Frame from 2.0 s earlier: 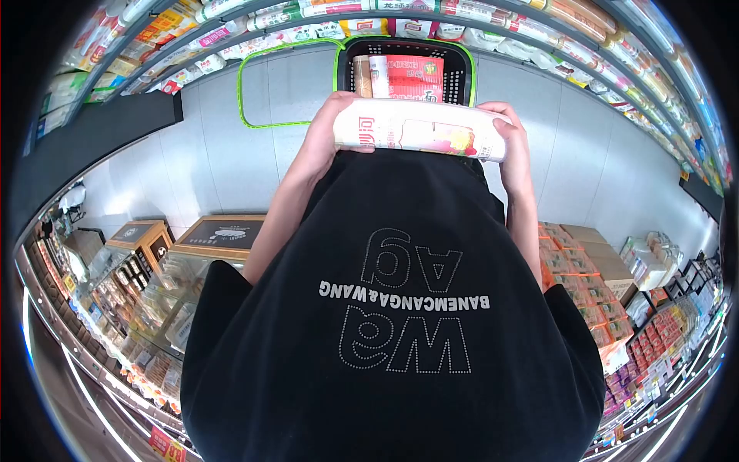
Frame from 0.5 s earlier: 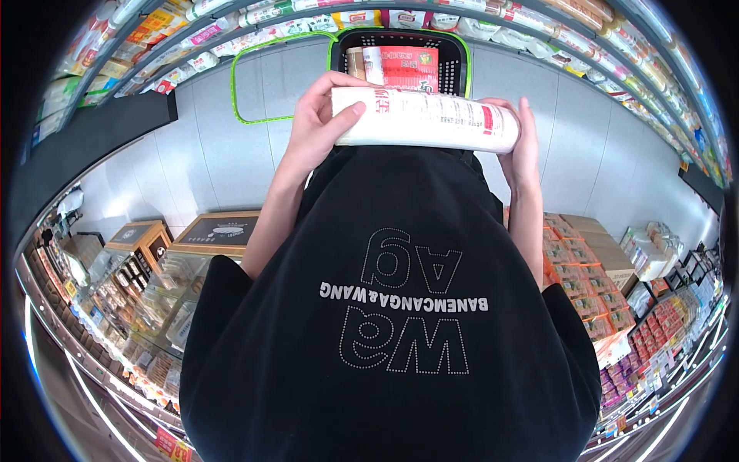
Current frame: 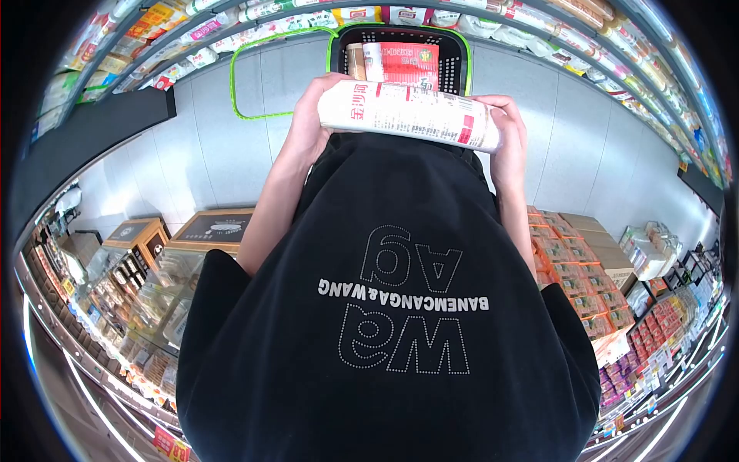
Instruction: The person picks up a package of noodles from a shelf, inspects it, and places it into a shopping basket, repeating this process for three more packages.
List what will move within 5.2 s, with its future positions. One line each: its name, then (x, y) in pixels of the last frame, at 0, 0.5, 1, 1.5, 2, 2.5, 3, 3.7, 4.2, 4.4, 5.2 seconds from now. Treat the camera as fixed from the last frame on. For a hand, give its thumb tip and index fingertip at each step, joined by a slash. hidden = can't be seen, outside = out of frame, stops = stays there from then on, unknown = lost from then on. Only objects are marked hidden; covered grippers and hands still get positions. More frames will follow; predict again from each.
white noodle package with red print: (409, 114) (411, 123) (403, 125) (404, 126) (406, 124) (405, 117) (399, 99) (403, 82) (405, 97) (405, 108) (410, 98)
left hand: (329, 74)/(354, 79) (340, 90)/(363, 93) (326, 92)/(352, 96) (328, 100)/(353, 99) (327, 97)/(355, 96) (330, 94)/(355, 94) (322, 78)/(348, 78) (323, 59)/(350, 58) (326, 72)/(352, 71) (331, 83)/(356, 83) (388, 78)/(390, 83)
right hand: (494, 110)/(478, 101) (502, 96)/(481, 94) (497, 105)/(482, 96) (497, 106)/(474, 101) (503, 107)/(483, 98) (491, 99)/(472, 97) (490, 81)/(472, 77) (497, 66)/(477, 60) (494, 76)/(476, 72) (490, 88)/(477, 86) (435, 130)/(438, 116)

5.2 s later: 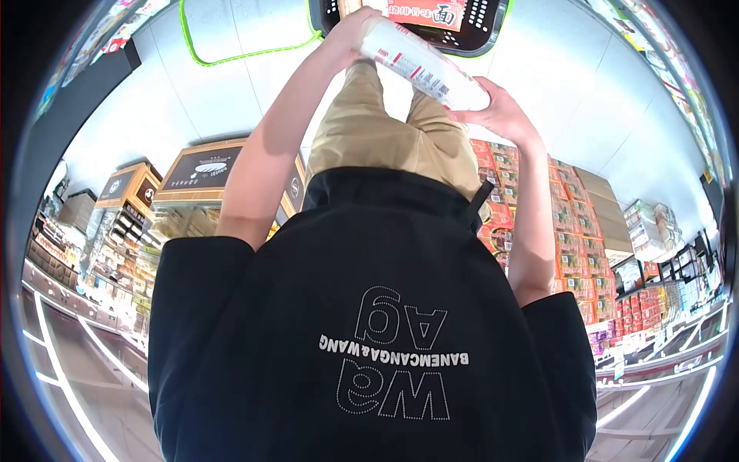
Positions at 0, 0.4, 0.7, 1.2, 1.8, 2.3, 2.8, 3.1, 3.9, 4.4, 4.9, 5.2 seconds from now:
white noodle package with red print: (423, 62) outside outside outside outside stops
yellow and white egg noodle package: hidden hidden hidden hidden hidden hidden hidden hidden hidden (473, 128) (445, 147) (439, 143)
left hand: (390, 18)/(394, 22) outside outside (416, 6)/outside (376, 30)/(378, 29) (249, 84)/(257, 81) (273, 94)/(272, 86) (227, 67)/(240, 56) (251, 90)/(260, 82) unknown
right hand: (454, 115)/(461, 86) (429, 38)/(432, 30) (417, 14)/(424, 14) (397, 20)/(419, 16) (428, 28)/(433, 28) (513, 136)/(511, 134) unknown

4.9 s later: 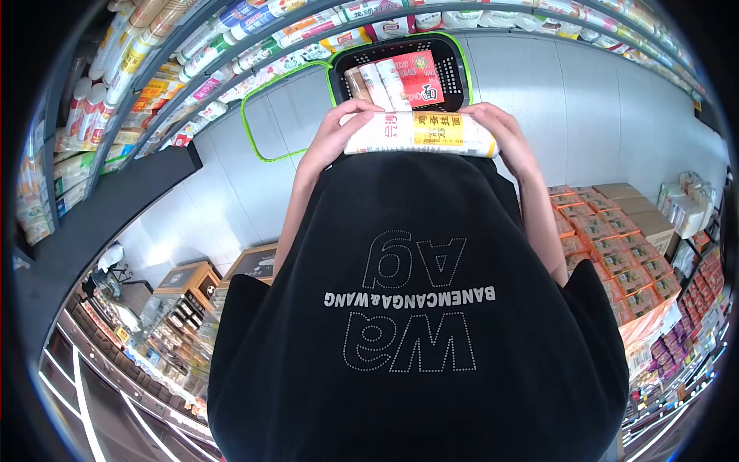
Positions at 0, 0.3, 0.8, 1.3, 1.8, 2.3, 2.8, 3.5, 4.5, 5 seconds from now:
yellow and white egg noodle package: (419, 133) (416, 133) (419, 135) (425, 138) (426, 148) (418, 146) (404, 142) (410, 136) stops
left hand: (372, 115)/(380, 116) (369, 117)/(376, 116) (374, 126)/(372, 120) (379, 130)/(377, 122) (381, 138)/(380, 132) (372, 158)/(361, 128) (326, 134)/(339, 129) (361, 145)/(351, 113) (337, 128)/(343, 123) (336, 127)/(342, 124)
right hand: (475, 112)/(462, 115) (472, 115)/(466, 117) (471, 118)/(468, 118) (465, 157)/(473, 124) (465, 162)/(472, 137) (473, 140)/(474, 117) (453, 159)/(467, 111) (488, 117)/(477, 113) (460, 145)/(470, 116) (467, 132)/(468, 120)

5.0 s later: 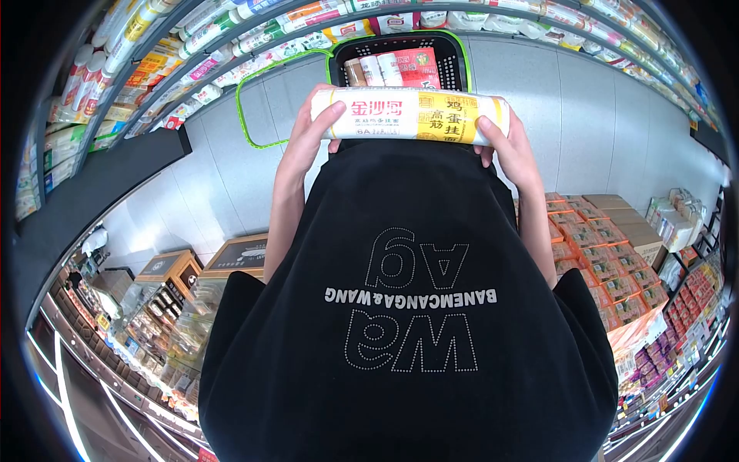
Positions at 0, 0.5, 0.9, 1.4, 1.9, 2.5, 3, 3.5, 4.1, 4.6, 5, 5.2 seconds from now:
left hand: (341, 101)/(346, 100) (348, 103)/(348, 85) (344, 102)/(347, 91) stops
right hand: (476, 117)/(475, 108) (488, 107)/(475, 108) (479, 110)/(474, 103) (491, 105)/(476, 105) (497, 100)/(475, 105) stops

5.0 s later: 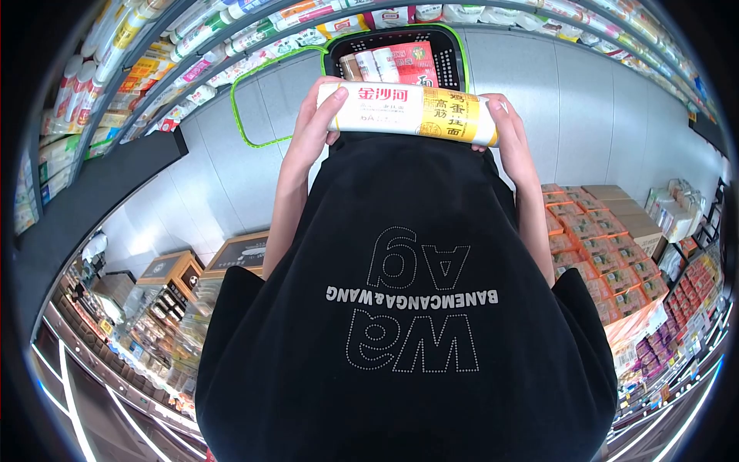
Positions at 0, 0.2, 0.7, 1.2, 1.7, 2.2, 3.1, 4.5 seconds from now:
yellow and white egg noodle package: (409, 112) (410, 114) (410, 122) (411, 129) (409, 128) (405, 132) (409, 117) (414, 57)
left hand: (342, 88)/(351, 90) (343, 89)/(351, 91) (319, 88)/(348, 94) (348, 109)/(360, 104) (342, 97)/(356, 98) (348, 103)/(355, 108) (343, 80)/(360, 89) (390, 72)/(391, 79)

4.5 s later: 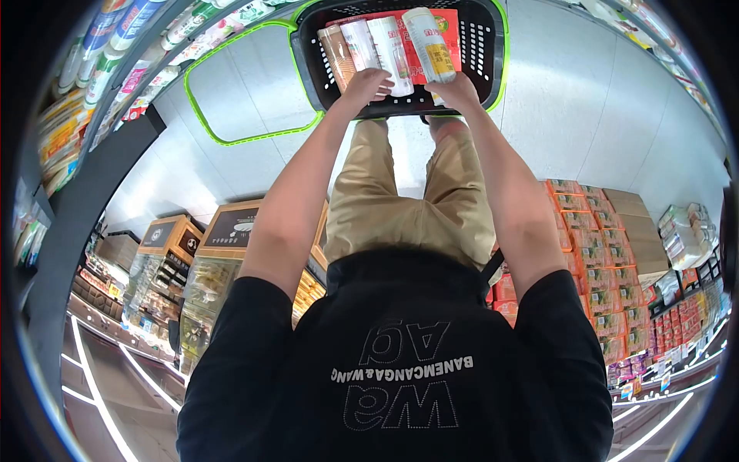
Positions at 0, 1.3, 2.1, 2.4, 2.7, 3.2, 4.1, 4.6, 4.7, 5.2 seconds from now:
yellow and white egg noodle package: (430, 46) (410, 66) stops
left hand: (389, 71)/(391, 76) (348, 109)/(354, 112) (285, 192)/(289, 181) (109, 226)/(114, 211) unknown
right hand: (425, 87)/(438, 81) (415, 108)/(423, 103) (508, 194)/(509, 190) unknown

